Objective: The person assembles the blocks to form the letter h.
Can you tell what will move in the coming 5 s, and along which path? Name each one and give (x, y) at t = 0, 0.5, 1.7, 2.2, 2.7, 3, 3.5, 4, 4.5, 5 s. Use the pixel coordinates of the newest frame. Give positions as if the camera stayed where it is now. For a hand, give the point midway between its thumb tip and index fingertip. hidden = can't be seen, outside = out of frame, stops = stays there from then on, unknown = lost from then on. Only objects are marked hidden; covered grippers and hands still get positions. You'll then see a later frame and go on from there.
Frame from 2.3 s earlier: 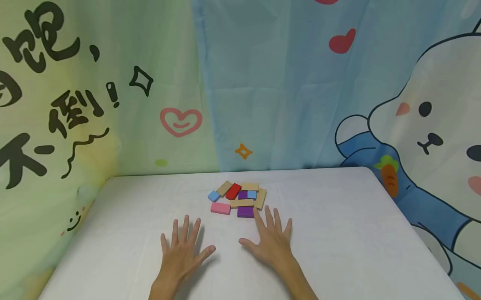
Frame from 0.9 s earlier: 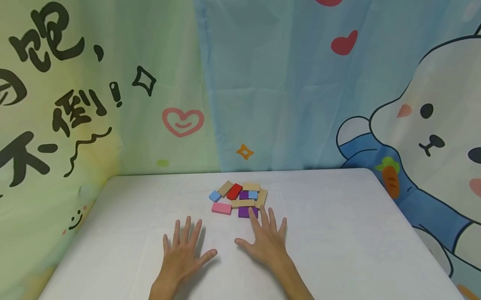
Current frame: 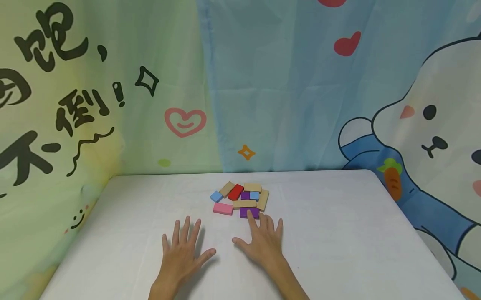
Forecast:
long purple block: (247, 213) (247, 213) (242, 214) (244, 215) (245, 214) (245, 214) (239, 215) (225, 222) (208, 235) (196, 247)
right hand: (247, 222) (248, 220) (247, 209) (251, 212) (251, 212) (251, 212) (244, 212) (231, 218) (213, 231) (202, 244)

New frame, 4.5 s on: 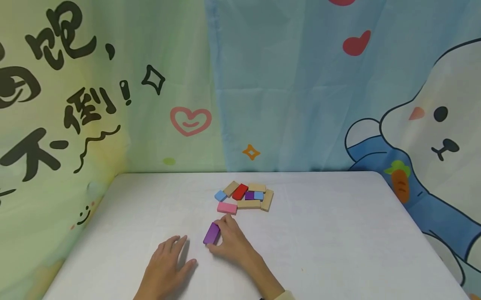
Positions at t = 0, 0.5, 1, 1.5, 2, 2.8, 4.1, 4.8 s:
long purple block: (212, 234) (199, 246) (194, 254) (188, 260) stops
left hand: (199, 245) (193, 243) (189, 245) (192, 251) (197, 254) (200, 257) stops
right hand: (217, 231) (206, 243) (200, 250) (195, 258) (218, 236) (233, 215) stops

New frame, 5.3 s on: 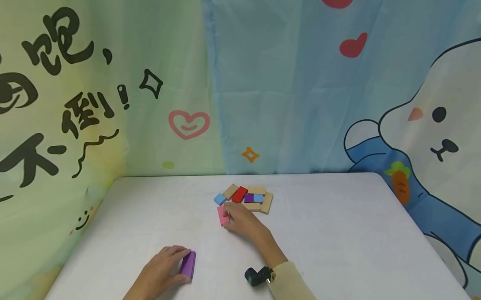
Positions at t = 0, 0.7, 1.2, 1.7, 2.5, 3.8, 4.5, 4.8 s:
pink block: (223, 216) (223, 216) (203, 229) (194, 239) stops
right hand: (230, 219) (227, 214) (209, 227) (200, 236) (198, 237) (216, 214) (222, 200) (222, 201)

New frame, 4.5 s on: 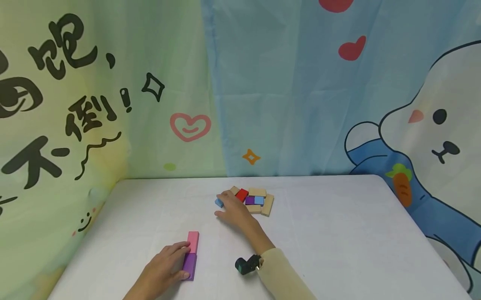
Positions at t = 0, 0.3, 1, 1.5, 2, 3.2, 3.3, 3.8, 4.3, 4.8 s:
small light blue block: (219, 203) (218, 203) (218, 206) (215, 210) (200, 221) (194, 225) stops
right hand: (223, 202) (223, 202) (223, 205) (223, 207) (209, 218) (203, 224) (202, 223) (203, 223) (215, 206) (240, 199)

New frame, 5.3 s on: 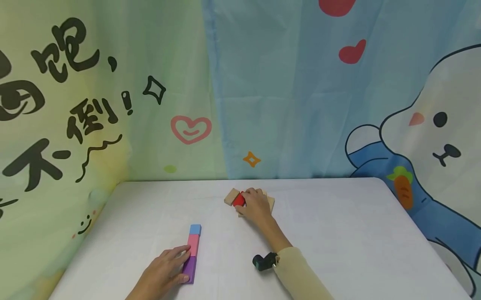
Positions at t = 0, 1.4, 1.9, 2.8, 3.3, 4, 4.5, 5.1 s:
red block: (239, 200) (241, 198) (216, 202) (201, 214) stops
right hand: (246, 198) (248, 197) (222, 201) (207, 212) (204, 211) (202, 214) (203, 215) (229, 197)

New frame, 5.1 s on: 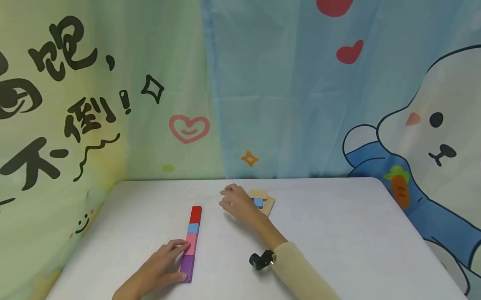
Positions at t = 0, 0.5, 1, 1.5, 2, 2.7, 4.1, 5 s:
plain wooden block: (259, 194) (259, 194) (259, 194) (257, 194) (262, 191) (262, 191) (257, 188) (225, 192)
right hand: (227, 197) (268, 203) (272, 197) (268, 191) (267, 189) (267, 193) (261, 187) (231, 192)

